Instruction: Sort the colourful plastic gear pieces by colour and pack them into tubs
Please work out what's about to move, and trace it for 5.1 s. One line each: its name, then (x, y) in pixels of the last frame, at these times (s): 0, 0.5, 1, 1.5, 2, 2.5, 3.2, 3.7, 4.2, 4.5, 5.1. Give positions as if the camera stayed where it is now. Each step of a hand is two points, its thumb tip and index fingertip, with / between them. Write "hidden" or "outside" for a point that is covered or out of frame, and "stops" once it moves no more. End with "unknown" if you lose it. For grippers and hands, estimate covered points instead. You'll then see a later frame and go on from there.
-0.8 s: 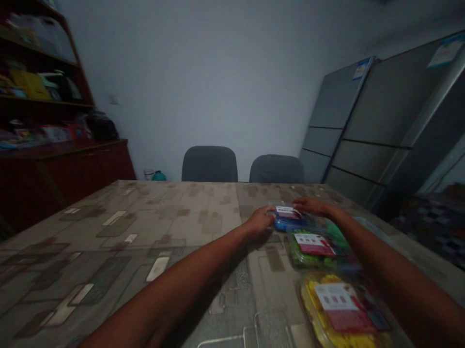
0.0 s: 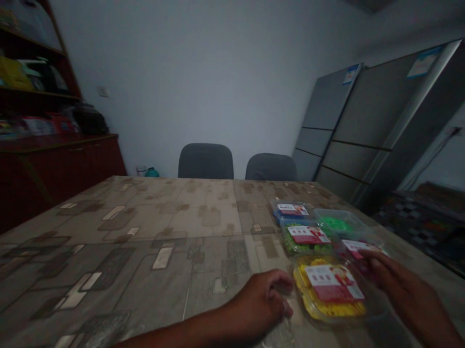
clear plastic tub for yellow gears: (331, 294) (331, 294) (328, 294) (327, 294) (319, 295) (270, 291) (91, 303) (90, 307) (80, 316) (85, 312) (102, 317)
clear lid with red and white label: (333, 283) (333, 283) (330, 285) (328, 283) (319, 284) (271, 282) (93, 291) (92, 294) (82, 304) (89, 299) (107, 303)
bunch of yellow plastic gears: (331, 295) (331, 295) (328, 295) (327, 296) (319, 296) (268, 293) (89, 305) (88, 311) (71, 323) (74, 321) (97, 319)
left hand: (286, 311)/(295, 289) (310, 335)/(303, 290) (296, 324)/(299, 284) (303, 339)/(290, 266) (301, 342)/(285, 260) (247, 327)/(245, 251) (36, 337)/(67, 276) outside/(89, 278) outside/(71, 277) outside/(73, 274) outside/(85, 282)
right hand: (368, 259)/(356, 254) (363, 263)/(352, 256) (356, 264)/(344, 259) (352, 269)/(340, 267) (345, 270)/(335, 269) (300, 270)/(293, 259) (139, 256)/(145, 254) (118, 324)/(131, 261) outside/(89, 300) outside/(72, 324) outside/(85, 345)

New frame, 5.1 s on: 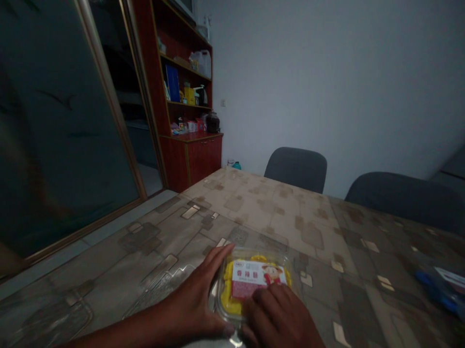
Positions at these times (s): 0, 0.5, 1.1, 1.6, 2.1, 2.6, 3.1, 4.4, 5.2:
clear plastic tub for yellow gears: (254, 289) (257, 288) (266, 310) (268, 313) (265, 315) (271, 315) (275, 317) (283, 334) (288, 334)
clear lid with red and white label: (256, 279) (260, 280) (267, 301) (270, 304) (268, 306) (274, 306) (280, 307) (291, 322) (330, 296)
bunch of yellow plastic gears: (253, 289) (254, 290) (264, 312) (265, 315) (263, 318) (269, 317) (275, 319) (283, 338) (287, 335)
left hand: (233, 340)/(232, 246) (241, 316)/(232, 240) (242, 343)/(230, 244) (245, 344)/(231, 244) outside/(240, 247) outside/(257, 257) (251, 326)/(247, 258) (276, 269)/(270, 277) (265, 254)/(273, 270)
right hand: (243, 323)/(243, 303) (254, 259)/(244, 249) (241, 257)/(242, 262) (231, 256)/(245, 259) (240, 253)/(242, 259) (242, 250)/(246, 256) (299, 284)/(294, 281) (301, 278)/(305, 294) (357, 264)/(346, 270)

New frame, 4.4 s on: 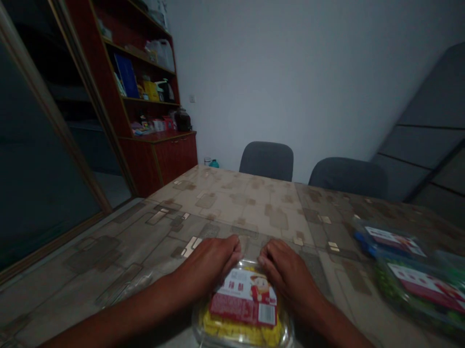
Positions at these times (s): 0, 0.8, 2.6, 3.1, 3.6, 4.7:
clear plastic tub for yellow gears: (243, 309) (244, 308) (194, 275) (195, 275) (250, 265) (204, 246)
clear lid with red and white label: (245, 297) (275, 267) (212, 236) (147, 233) hidden (94, 284)
bunch of yellow plastic gears: (243, 312) (243, 309) (193, 273) (195, 272) (249, 264) (204, 260)
left hand: (239, 255)/(234, 264) (225, 243)/(237, 256) (206, 217)/(209, 203) (129, 227)/(131, 219) (162, 254)/(169, 226) (175, 244)/(183, 229)
right hand: (262, 258)/(265, 270) (298, 236)/(294, 243) unknown

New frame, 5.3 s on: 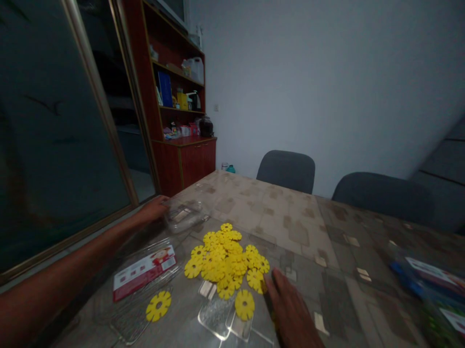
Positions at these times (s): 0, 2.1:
bunch of yellow plastic gears: (225, 260) (215, 243)
left hand: (178, 205)/(179, 202) (216, 238)/(223, 226)
right hand: (268, 320)/(264, 276) (311, 253)/(297, 250)

